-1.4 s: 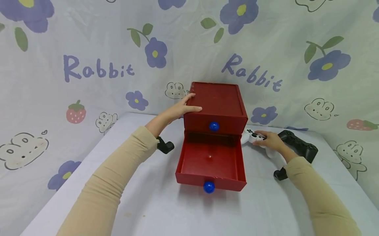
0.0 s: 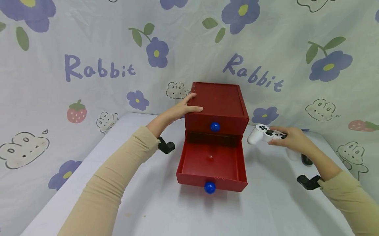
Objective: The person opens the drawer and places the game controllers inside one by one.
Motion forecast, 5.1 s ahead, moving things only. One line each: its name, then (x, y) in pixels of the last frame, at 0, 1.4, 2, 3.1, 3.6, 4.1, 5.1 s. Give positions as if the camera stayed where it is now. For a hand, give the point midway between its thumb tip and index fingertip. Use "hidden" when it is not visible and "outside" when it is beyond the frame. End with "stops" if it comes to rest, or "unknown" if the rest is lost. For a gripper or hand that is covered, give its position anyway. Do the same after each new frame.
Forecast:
white game controller: (274, 136) (260, 140) (237, 142) (215, 151) (212, 154) stops
right hand: (264, 136) (248, 143) (226, 145) (204, 152) (200, 155) (200, 156) (212, 148)

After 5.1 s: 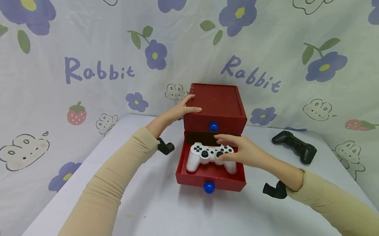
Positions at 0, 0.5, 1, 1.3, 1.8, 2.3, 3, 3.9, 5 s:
red drawer with blue knob: (210, 172) (210, 172) (210, 172) (210, 172) (210, 173) (211, 164) (211, 157) (212, 144) (212, 140)
right hand: (211, 148) (215, 175) (208, 198) (202, 196) (197, 193) (198, 182) (200, 170) (201, 150) (201, 143)

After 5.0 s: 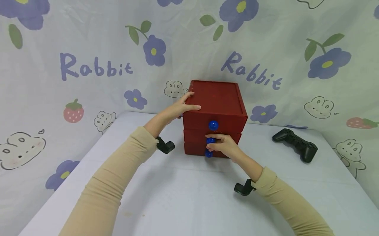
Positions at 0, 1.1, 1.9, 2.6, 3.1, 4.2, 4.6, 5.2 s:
red drawer with blue knob: (209, 151) (209, 151) (209, 151) (209, 150) (209, 155) (209, 168) (208, 175) (208, 181)
right hand: (201, 141) (204, 156) (200, 155) (199, 155) (199, 163) (200, 185) (199, 197) (198, 210)

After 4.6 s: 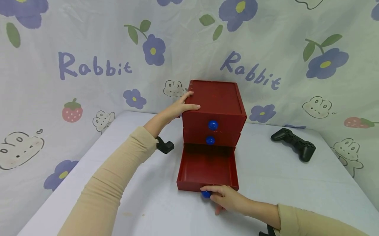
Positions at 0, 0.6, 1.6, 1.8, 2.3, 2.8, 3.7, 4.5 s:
right hand: (198, 196) (198, 209) (207, 195) (212, 182) (237, 144) (269, 119) (299, 122) (304, 137)

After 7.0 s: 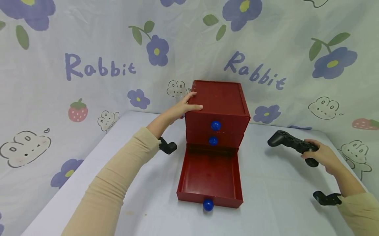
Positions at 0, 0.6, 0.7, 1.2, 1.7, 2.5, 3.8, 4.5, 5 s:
black game controller: (294, 144) (291, 144) (290, 145) (272, 153) (249, 162) (224, 167) (208, 169) stops
right hand: (299, 147) (295, 149) (293, 149) (274, 157) (250, 164) (226, 169) (208, 169) (208, 170) (215, 163)

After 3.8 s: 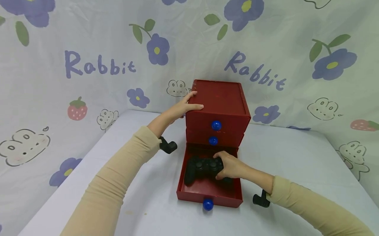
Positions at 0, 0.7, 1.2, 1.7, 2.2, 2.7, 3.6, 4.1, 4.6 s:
red drawer with blue knob: (210, 183) (210, 183) (210, 183) (210, 183) (210, 183) (209, 182) (211, 170) (212, 161) (212, 155)
right hand: (208, 169) (208, 169) (215, 163) (213, 176) (203, 213) (197, 214) (200, 188) (200, 175) (201, 165)

